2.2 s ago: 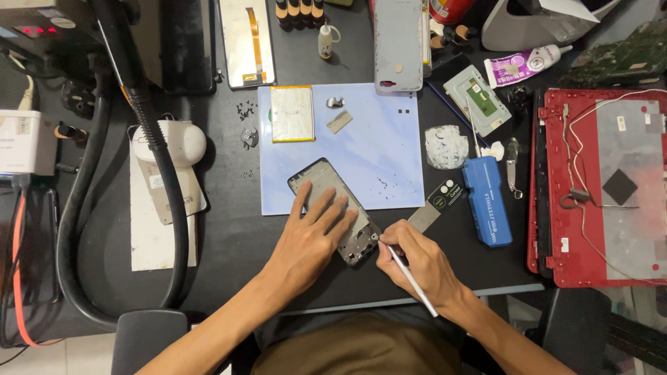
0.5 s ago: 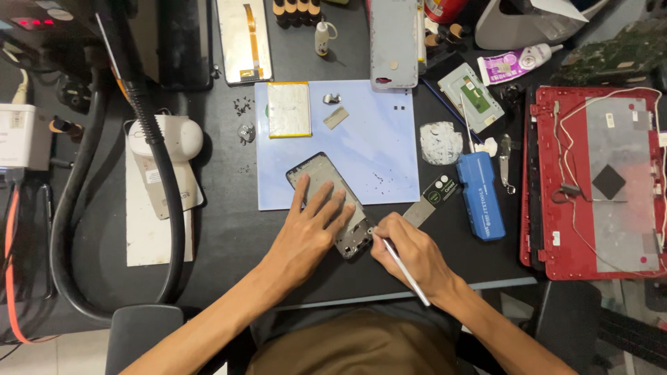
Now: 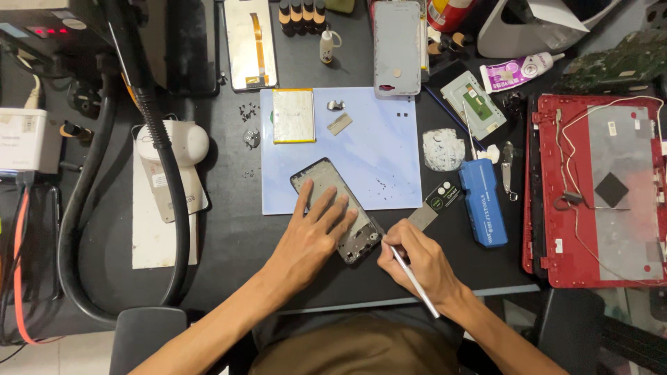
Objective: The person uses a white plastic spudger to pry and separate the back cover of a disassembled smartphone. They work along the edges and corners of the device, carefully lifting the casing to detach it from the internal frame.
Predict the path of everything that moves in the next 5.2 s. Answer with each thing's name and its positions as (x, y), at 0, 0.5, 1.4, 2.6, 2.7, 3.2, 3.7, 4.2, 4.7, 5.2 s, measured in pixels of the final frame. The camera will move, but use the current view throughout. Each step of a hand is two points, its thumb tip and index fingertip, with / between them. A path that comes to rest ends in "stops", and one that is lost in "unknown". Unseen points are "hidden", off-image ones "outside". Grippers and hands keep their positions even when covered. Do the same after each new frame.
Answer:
thin white spudger: (413, 279) (413, 281) (404, 271) (416, 279) (417, 279) (418, 280) (419, 280) (418, 281) (413, 271) (412, 265)
right hand: (382, 249)/(390, 241) (382, 251)/(390, 244) (377, 242)/(382, 231) (386, 251)/(392, 241) (386, 251)/(392, 241) (387, 252)/(394, 242) (387, 253)/(392, 242) (387, 251)/(393, 242) (384, 245)/(386, 232) (383, 242)/(385, 229)

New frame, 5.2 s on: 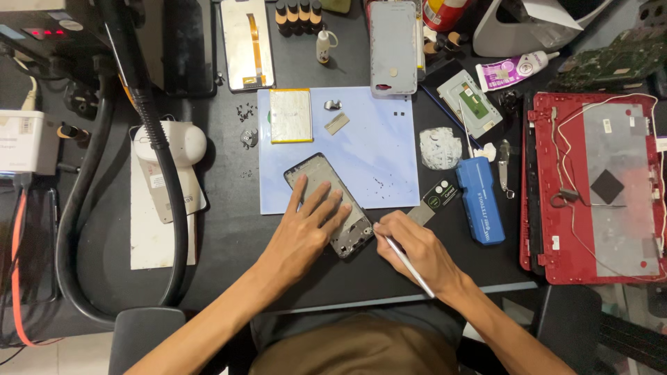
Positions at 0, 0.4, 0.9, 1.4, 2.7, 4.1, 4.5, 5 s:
thin white spudger: (409, 265) (409, 267) (404, 262) (406, 266) (407, 279) (399, 268) (399, 266) (403, 274)

